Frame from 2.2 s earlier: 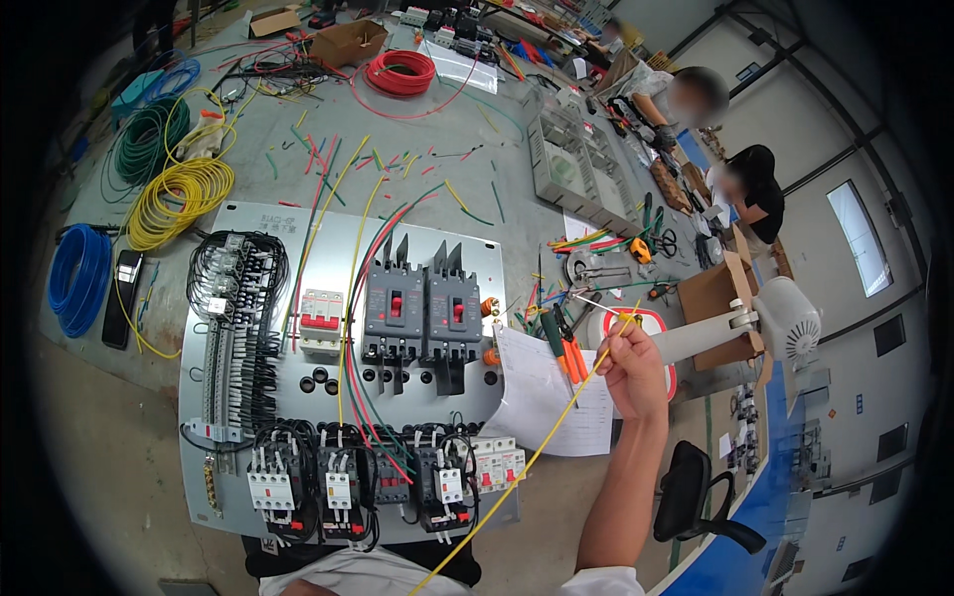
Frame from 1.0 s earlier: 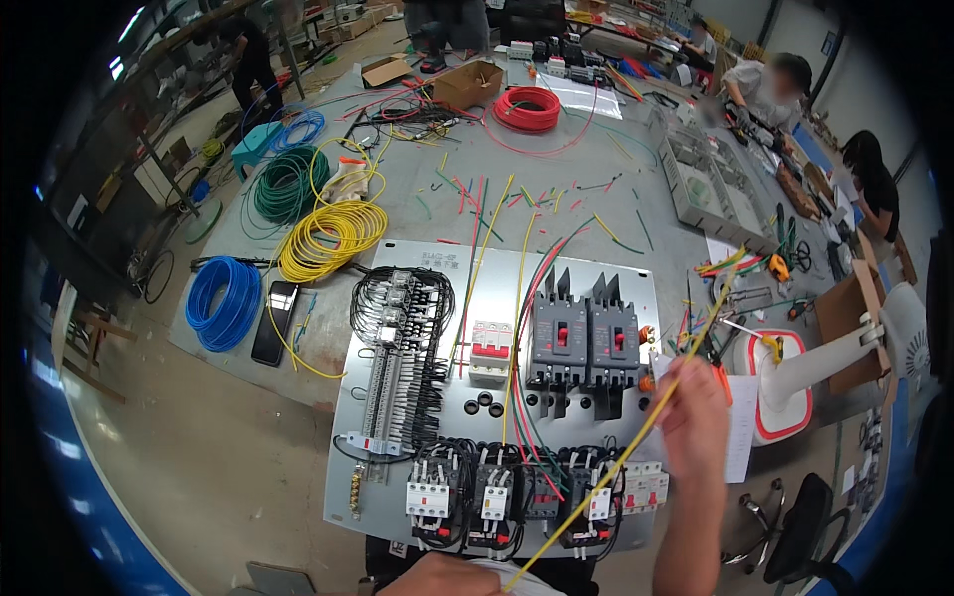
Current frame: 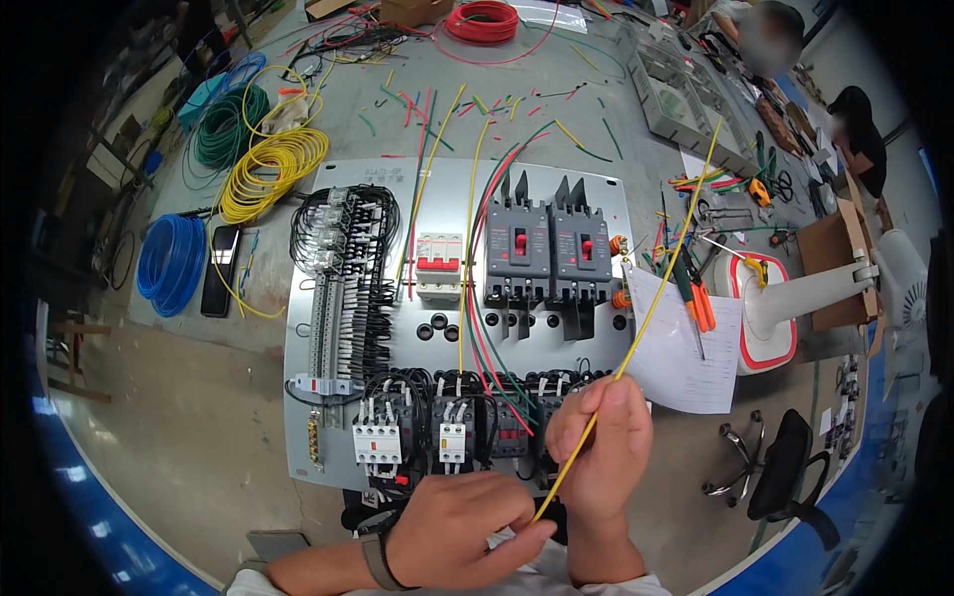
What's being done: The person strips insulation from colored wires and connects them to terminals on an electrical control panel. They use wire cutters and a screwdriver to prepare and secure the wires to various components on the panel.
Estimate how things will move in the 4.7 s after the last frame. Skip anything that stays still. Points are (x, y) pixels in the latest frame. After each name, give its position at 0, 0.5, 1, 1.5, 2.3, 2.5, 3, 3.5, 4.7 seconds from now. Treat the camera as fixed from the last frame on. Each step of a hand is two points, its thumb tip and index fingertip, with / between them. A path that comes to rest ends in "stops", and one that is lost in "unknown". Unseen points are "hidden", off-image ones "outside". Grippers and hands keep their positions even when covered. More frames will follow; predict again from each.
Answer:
yellow wire: (650, 316) (672, 363) (692, 365) (645, 331) (664, 335) (669, 347) (655, 370) (670, 364) (548, 296)
left hand: (551, 533)/(521, 530) (530, 520)/(490, 519) (520, 509)/(485, 520) (552, 518)/(521, 525) (562, 531)/(526, 540) (562, 536)/(523, 547) (558, 557)/(519, 561) (575, 563)/(534, 569) (446, 546)/(412, 551)
right hand: (625, 385)/(587, 407) (543, 502)/(549, 474) (538, 501)/(547, 476) (610, 437)/(572, 441) (591, 466)/(594, 447) (615, 442)/(616, 423) (673, 355)/(662, 332) (689, 346)/(671, 319) (743, 215)/(725, 211)

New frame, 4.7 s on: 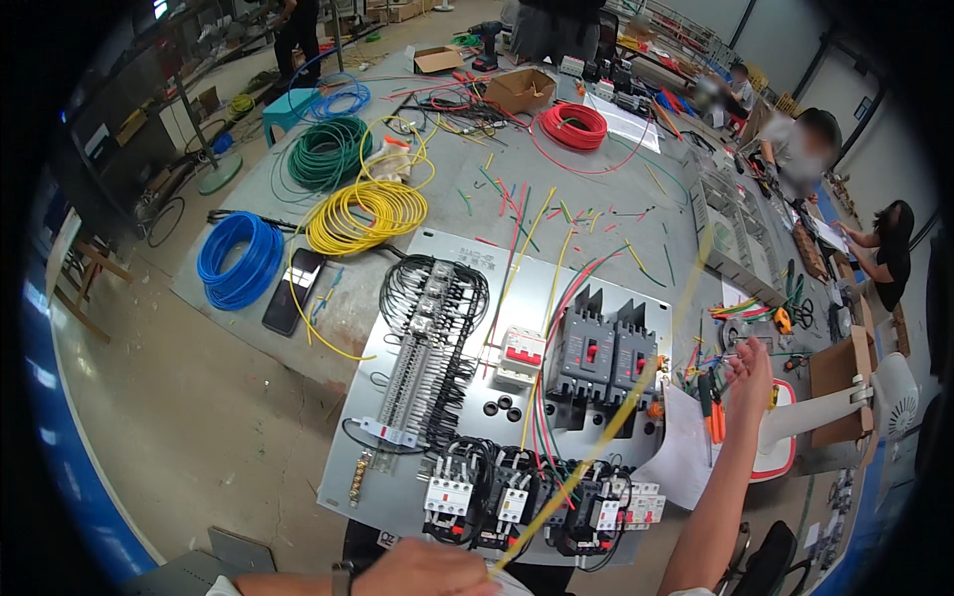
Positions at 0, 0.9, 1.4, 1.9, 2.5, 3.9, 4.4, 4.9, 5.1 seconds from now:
yellow wire: (632, 402) (499, 288) stops
yellow wire: (541, 335) (541, 335) (544, 327) (546, 334) (666, 425) (660, 509) (656, 512) (652, 512) (662, 505)
left hand: (498, 586)/(462, 589) (458, 403)/(433, 420) (457, 484)/(440, 496) (525, 496)/(517, 496) (558, 565)/(526, 565) outside outside outside outside
right hand: (761, 342)/(747, 337) (558, 462)/(559, 451) (511, 437)/(525, 445) (557, 507)/(559, 472) (595, 516)/(586, 498) (700, 473)/(692, 464) (734, 427)/(727, 422) (753, 416)/(739, 413) (750, 416)/(738, 412)

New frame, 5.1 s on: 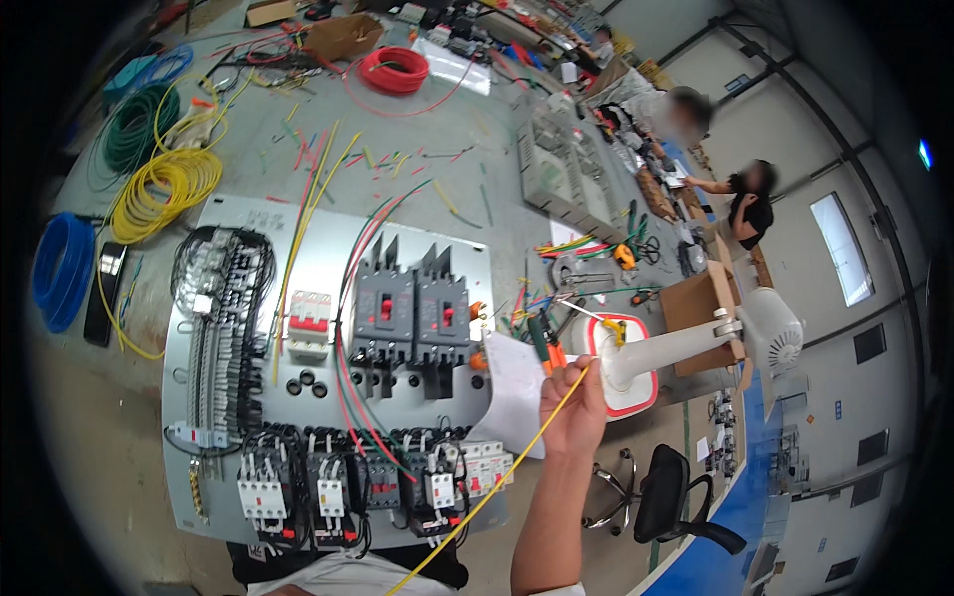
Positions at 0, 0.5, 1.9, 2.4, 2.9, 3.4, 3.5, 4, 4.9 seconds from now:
yellow wire: (504, 477) (509, 461) (503, 363) (480, 376) (474, 352) (428, 334) (368, 332) (292, 238) (310, 244)
red wire: (341, 328) (341, 328) (341, 328) (341, 328) (341, 328) (341, 328) (341, 328) (341, 328) (394, 304)
left hand: outside outside (347, 579)/(320, 591) (353, 570)/(317, 571) (370, 540)/(332, 554) (356, 534)/(322, 549) (321, 513)/(292, 525) (269, 367)/(246, 380) (293, 489)/(280, 501)
right hand: (598, 362)/(582, 359) (593, 348)/(575, 345) (347, 558)/(335, 530) (394, 486)/(394, 457) (383, 509)/(379, 475) (360, 499)/(354, 457) (354, 486)/(346, 436) (379, 434)/(382, 410) (401, 414)/(400, 408)

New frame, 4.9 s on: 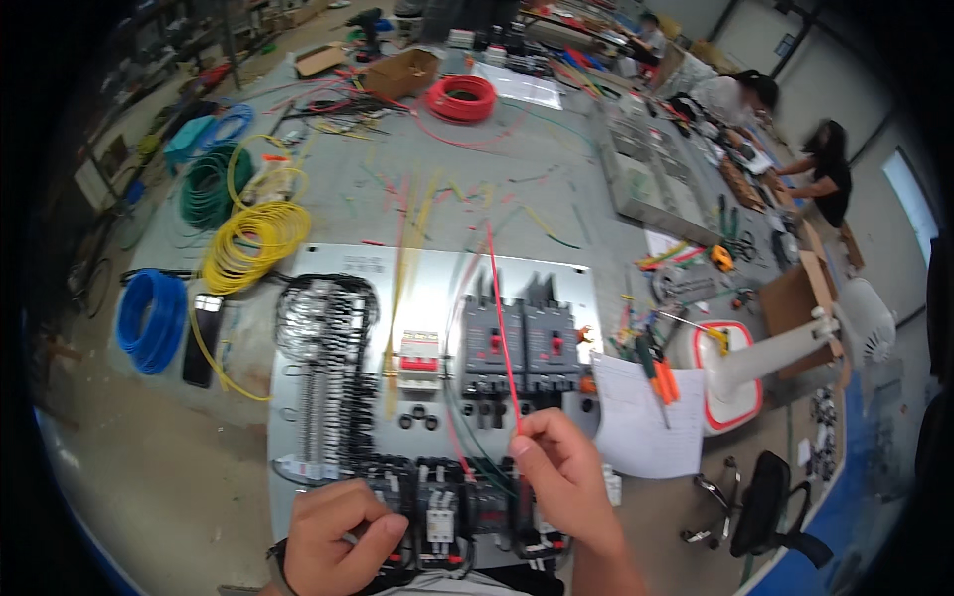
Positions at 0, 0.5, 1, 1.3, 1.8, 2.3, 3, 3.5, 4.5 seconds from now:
red wire: (504, 340) (568, 382) (635, 396) (647, 441) (628, 457) (645, 488) (604, 464) (593, 467) (644, 400)
left hand: (405, 522)/(391, 531) (479, 572)/(456, 572) (490, 591)/(453, 590) outside outside outside outside outside (475, 562)/(452, 561)
right hand: (514, 447)/(513, 441) (486, 555)/(481, 532) (521, 553)/(523, 538) (605, 485)/(611, 472) (684, 381)/(683, 374) (726, 333)/(719, 332) (684, 355)/(666, 341) (680, 366)/(665, 360) (550, 500)/(547, 488)

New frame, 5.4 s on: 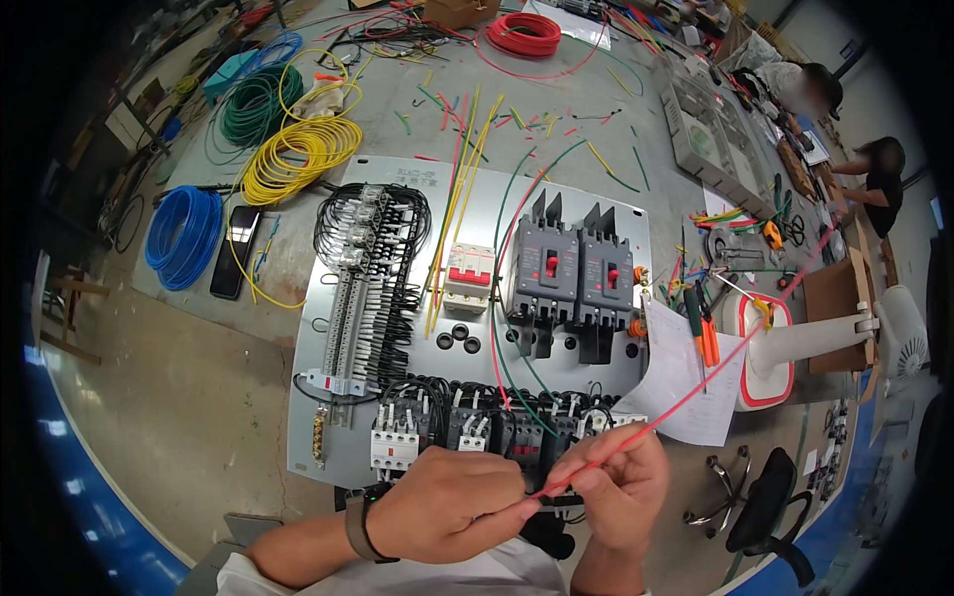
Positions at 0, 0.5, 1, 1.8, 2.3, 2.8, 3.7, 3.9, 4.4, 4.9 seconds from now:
red wire: (710, 375) (691, 378) (703, 344) (698, 343) (672, 352) (684, 409) (662, 442) (661, 439) (656, 435) (658, 415)
left hand: (530, 511)/(496, 512) (533, 523)/(488, 516) (540, 522)/(507, 513) (539, 526)/(502, 527) (553, 545)/(502, 548) (559, 571)/(516, 577) outside outside outside outside
right hand: (580, 474)/(594, 453) (588, 473)/(597, 452) (559, 498)/(575, 468) (561, 497)/(578, 472) (601, 457)/(604, 425) (713, 375)/(689, 343) (759, 252)/(748, 241) (764, 241)/(749, 232) (761, 259)/(743, 236) (755, 247)/(744, 238)

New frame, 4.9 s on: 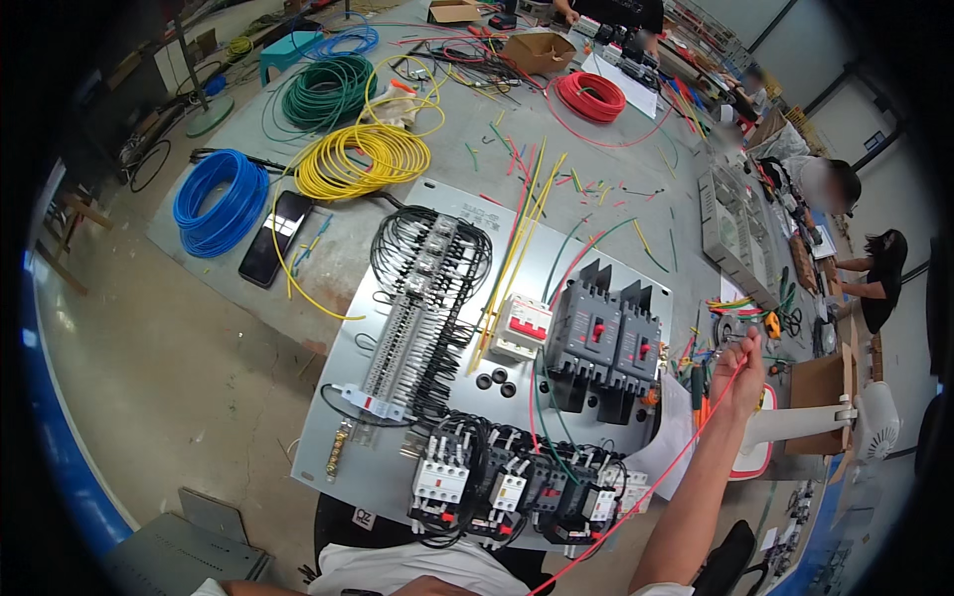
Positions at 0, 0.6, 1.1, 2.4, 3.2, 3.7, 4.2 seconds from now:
red wire: (668, 471) (515, 267) (513, 260) stops
green wire: (538, 323) (538, 323) (543, 312) (642, 374) (678, 419) (640, 466) (622, 476)
left hand: outside (473, 407)/(437, 427) (470, 366)/(447, 375) (565, 529)/(538, 528) (546, 577)/(508, 580) outside outside
right hand: (761, 337)/(754, 327) (621, 338)/(604, 317) (567, 434)/(575, 425) (576, 510)/(582, 485) (630, 481)/(636, 463) (690, 413)/(692, 401) (717, 367)/(717, 359)

